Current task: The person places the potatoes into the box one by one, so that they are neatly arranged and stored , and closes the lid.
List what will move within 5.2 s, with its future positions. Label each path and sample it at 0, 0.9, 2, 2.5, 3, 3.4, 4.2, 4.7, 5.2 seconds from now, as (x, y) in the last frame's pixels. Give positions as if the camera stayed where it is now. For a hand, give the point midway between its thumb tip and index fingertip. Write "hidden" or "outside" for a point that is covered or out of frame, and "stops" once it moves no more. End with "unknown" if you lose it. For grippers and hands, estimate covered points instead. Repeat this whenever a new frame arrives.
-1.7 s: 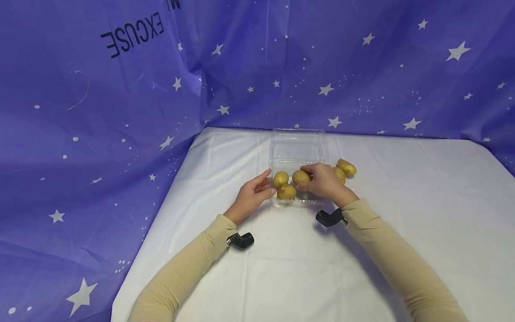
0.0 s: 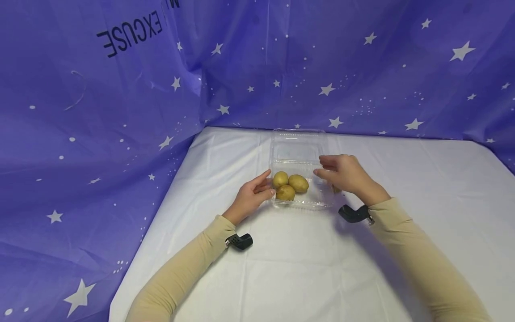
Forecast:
right hand: (317, 164) (353, 156) (350, 164) (349, 165) (347, 165) (348, 166) (349, 168) (353, 163) (344, 163)

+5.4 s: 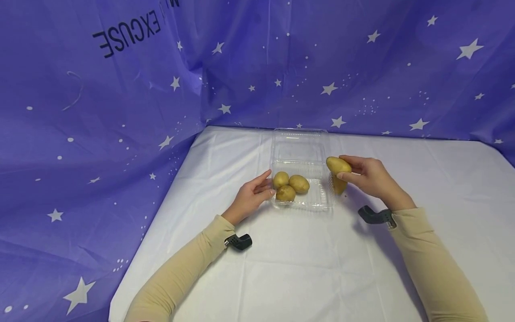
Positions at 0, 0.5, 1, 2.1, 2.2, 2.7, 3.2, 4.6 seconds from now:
oblong yellow potato: (339, 166) (323, 176) (316, 185) (311, 192) stops
right hand: (339, 166) (324, 177) (316, 186) (312, 193) (312, 193) (311, 193) (316, 186) (345, 166)

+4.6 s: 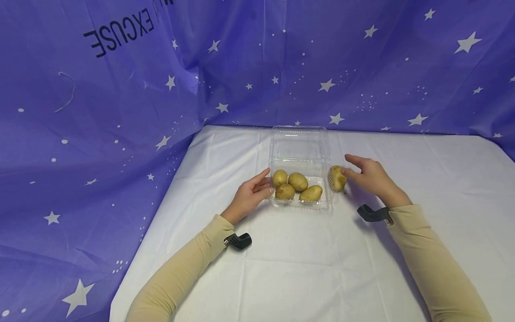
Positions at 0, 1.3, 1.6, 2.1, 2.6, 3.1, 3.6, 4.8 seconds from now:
oblong yellow potato: (337, 178) (337, 177) (337, 177) (337, 176) (338, 176) (348, 168) (344, 166) (309, 178)
right hand: (344, 163) (337, 174) (336, 178) (336, 179) (336, 179) (344, 171) (341, 169) (304, 181)

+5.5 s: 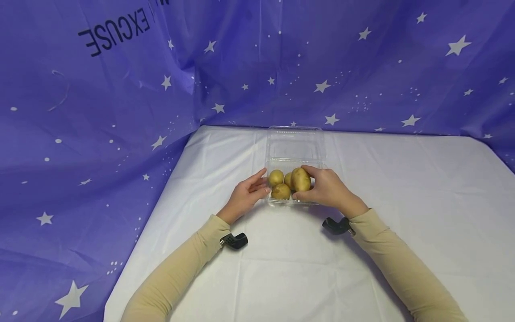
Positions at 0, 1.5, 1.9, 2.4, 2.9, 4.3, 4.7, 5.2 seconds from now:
oblong yellow potato: (301, 181) (313, 182) stops
clear plastic box with hinged lid: (295, 166) (295, 166) (295, 166) (295, 166) (295, 166) (298, 163) (300, 167) (298, 180)
left hand: (266, 180) (266, 180) (266, 180) (263, 173) (265, 156) (264, 147) (263, 147) (260, 161)
right hand: (296, 183) (308, 167) (321, 158) (328, 158) (328, 156) (332, 144) (336, 143) (332, 159)

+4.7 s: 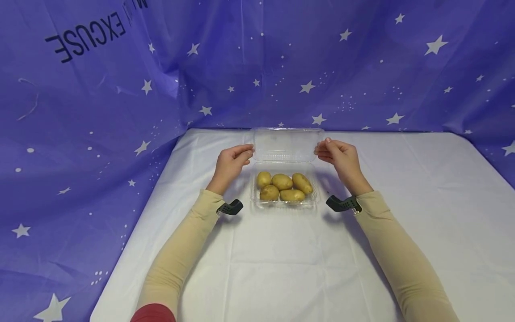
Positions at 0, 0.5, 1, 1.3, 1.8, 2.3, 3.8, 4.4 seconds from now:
clear plastic box with hinged lid: (286, 168) (285, 181) stops
left hand: (250, 149) (247, 164) (248, 174) (249, 177) (249, 176) (250, 176) (252, 185) (253, 184)
right hand: (321, 143) (318, 159) (318, 171) (318, 174) (317, 176) (317, 178) (314, 189) (315, 189)

